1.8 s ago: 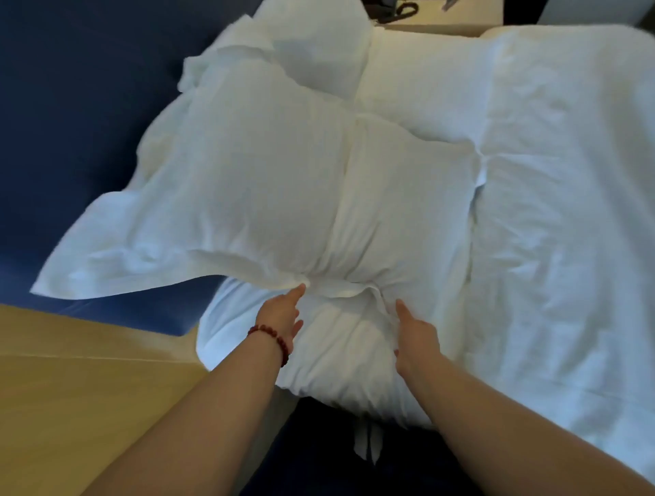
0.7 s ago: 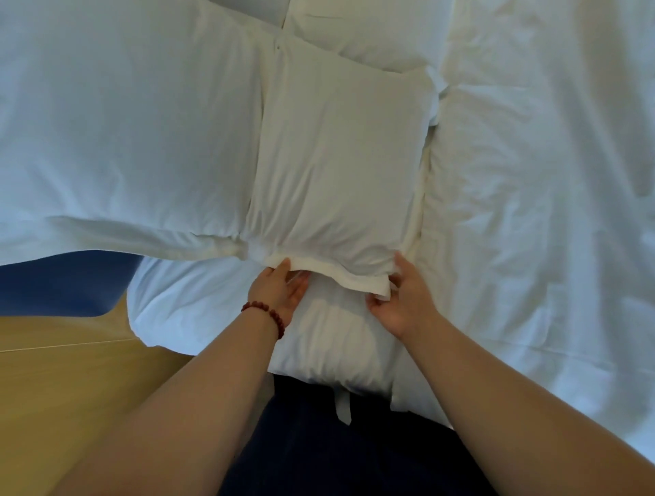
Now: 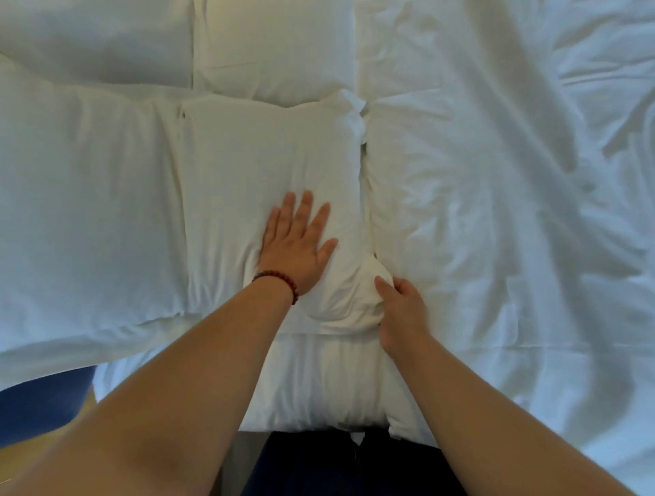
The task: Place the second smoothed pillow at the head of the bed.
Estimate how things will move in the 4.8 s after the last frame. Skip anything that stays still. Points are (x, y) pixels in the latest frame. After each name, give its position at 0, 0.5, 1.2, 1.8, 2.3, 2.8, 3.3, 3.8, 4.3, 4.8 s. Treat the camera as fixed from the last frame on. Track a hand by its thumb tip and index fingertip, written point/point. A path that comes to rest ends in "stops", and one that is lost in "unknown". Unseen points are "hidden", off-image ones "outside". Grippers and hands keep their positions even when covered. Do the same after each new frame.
white pillow: (276, 210) (277, 204) (279, 202) (284, 203) (285, 212) (287, 219) (273, 211) (281, 214) (278, 225) (293, 237)
left hand: (332, 239)/(324, 203) (339, 221)/(330, 188) (321, 184)/(311, 151) (322, 148)/(311, 125) (321, 138)/(309, 122) (325, 157)/(315, 140) (296, 162)/(286, 138) (298, 186)/(288, 170) (305, 256)/(282, 215) (314, 260)/(299, 222)
right hand: (376, 277)/(375, 281) (382, 262)/(378, 273) (373, 180)/(381, 179) (377, 134)/(381, 125) (348, 131)/(354, 127) (360, 149)/(366, 136) (355, 158)/(367, 179) (362, 220)/(362, 226) (346, 263)/(355, 261) (368, 286)/(371, 293)

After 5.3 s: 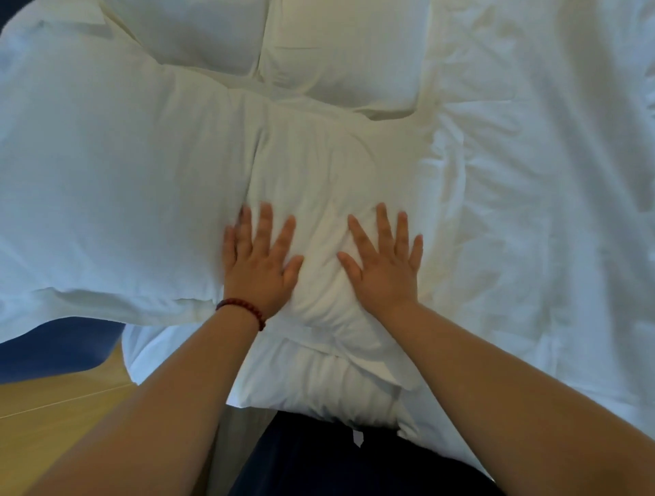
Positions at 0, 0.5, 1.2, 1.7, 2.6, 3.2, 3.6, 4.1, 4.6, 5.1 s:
white pillow with wide flanged edges: (118, 184) (118, 184) (176, 185) (139, 181) (114, 190) (42, 190) (81, 222) (86, 226) (72, 203) (102, 181)
white pillow: (343, 230) (344, 232) (320, 212) stops
left hand: (299, 256)/(287, 218) (202, 269)/(164, 238) outside/(50, 261) outside outside (138, 175)/(107, 132) (171, 202)/(141, 170) (219, 206)/(200, 170) (209, 180)/(200, 154) (96, 30)/(70, 6)
right hand: (344, 254)/(355, 219) (296, 244)/(308, 212) (71, 51)/(162, 52) outside/(103, 56) (82, 49)/(126, 55) (183, 164)/(183, 133) (228, 182)/(227, 149) (234, 181)/(235, 149) (236, 151)/(242, 134) (184, 84)/(187, 77)

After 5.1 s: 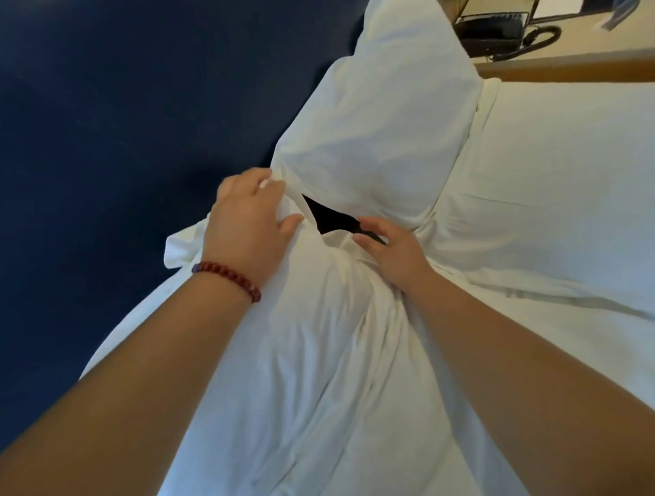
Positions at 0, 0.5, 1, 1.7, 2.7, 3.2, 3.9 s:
white pillow with wide flanged edges: (251, 337) (258, 327) (216, 362) (199, 347) (209, 335) (209, 335) (245, 332)
white pillow: (471, 414) (471, 414) (487, 424) (464, 428) (487, 462) stops
left hand: (293, 211)/(278, 186) (214, 139)/(221, 160) (352, 267)/(339, 222) (358, 302)/(346, 262) (429, 439)/(409, 374) outside/(364, 439) outside
right hand: (356, 239)/(359, 227) (360, 232)/(366, 245) (458, 288)/(469, 289) (513, 292)/(534, 317) (557, 494)/(589, 435) outside/(531, 479) outside/(17, 470)

